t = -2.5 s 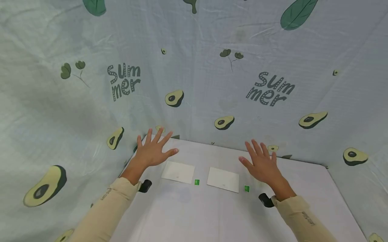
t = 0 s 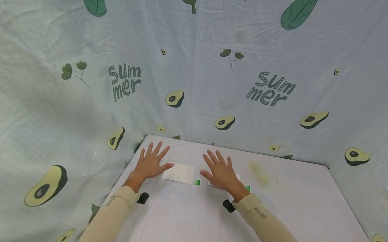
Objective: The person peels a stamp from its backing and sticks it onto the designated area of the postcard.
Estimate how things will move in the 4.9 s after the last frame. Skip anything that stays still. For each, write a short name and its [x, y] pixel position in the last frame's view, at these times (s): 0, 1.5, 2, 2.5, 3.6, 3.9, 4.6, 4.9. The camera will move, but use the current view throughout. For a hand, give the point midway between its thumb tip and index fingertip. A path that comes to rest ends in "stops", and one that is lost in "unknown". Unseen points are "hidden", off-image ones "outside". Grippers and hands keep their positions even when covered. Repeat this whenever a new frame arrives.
right hand: [199, 163] [192, 175] [193, 179] [193, 184] stops

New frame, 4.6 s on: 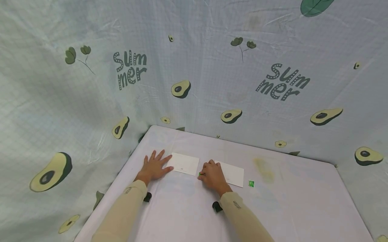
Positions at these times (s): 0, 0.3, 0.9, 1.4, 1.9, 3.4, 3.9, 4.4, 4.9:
small green stamp: [201, 175] [201, 175] [201, 175] [201, 174] hidden [206, 160] [206, 157] stops
right hand: [196, 177] [197, 176] [197, 175] [196, 177] [197, 174] [203, 158] [203, 154] stops

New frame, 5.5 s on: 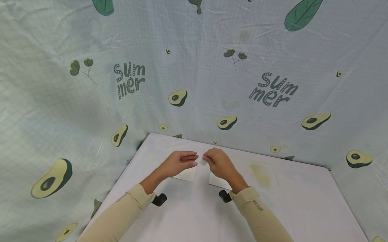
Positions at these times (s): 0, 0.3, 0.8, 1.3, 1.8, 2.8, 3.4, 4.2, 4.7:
right hand: [201, 158] [200, 159] [198, 160] [198, 162] [197, 166] [197, 168] [197, 167] [199, 165] [200, 161]

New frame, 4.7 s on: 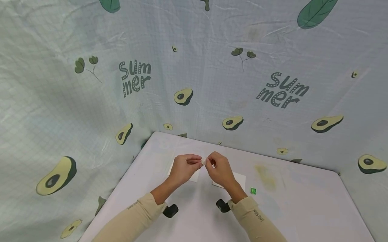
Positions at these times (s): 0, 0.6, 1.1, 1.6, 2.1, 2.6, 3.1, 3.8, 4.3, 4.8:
small green stamp: [203, 162] [203, 158] [199, 156] [196, 157] [196, 158] [196, 157] [199, 161] [200, 166] [200, 167] [201, 169]
small white stamp backing: hidden [212, 158] [211, 163] [205, 171] [200, 184] [200, 189] stops
left hand: [200, 161] [198, 159] [193, 158] [191, 159] [191, 160] [191, 159] [194, 162] [196, 164] [197, 166] [194, 164]
right hand: [204, 162] [211, 159] [210, 165] [204, 174] [198, 185] [198, 186] [198, 173] [200, 166] stops

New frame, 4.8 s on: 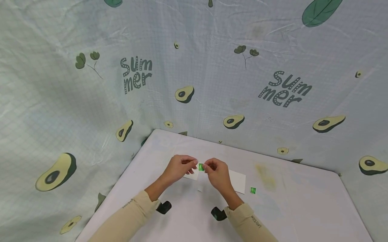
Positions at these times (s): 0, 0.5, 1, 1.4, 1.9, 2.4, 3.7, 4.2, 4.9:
left hand: [195, 162] [179, 160] [174, 161] [175, 164] unknown

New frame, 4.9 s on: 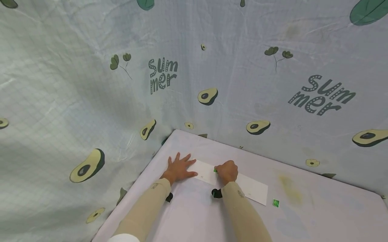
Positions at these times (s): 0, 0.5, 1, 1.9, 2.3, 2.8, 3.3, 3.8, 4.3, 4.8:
right hand: [216, 170] [218, 169] [215, 171] [219, 169] [223, 157] [234, 154] [250, 158] [266, 168] [273, 180] [274, 192]

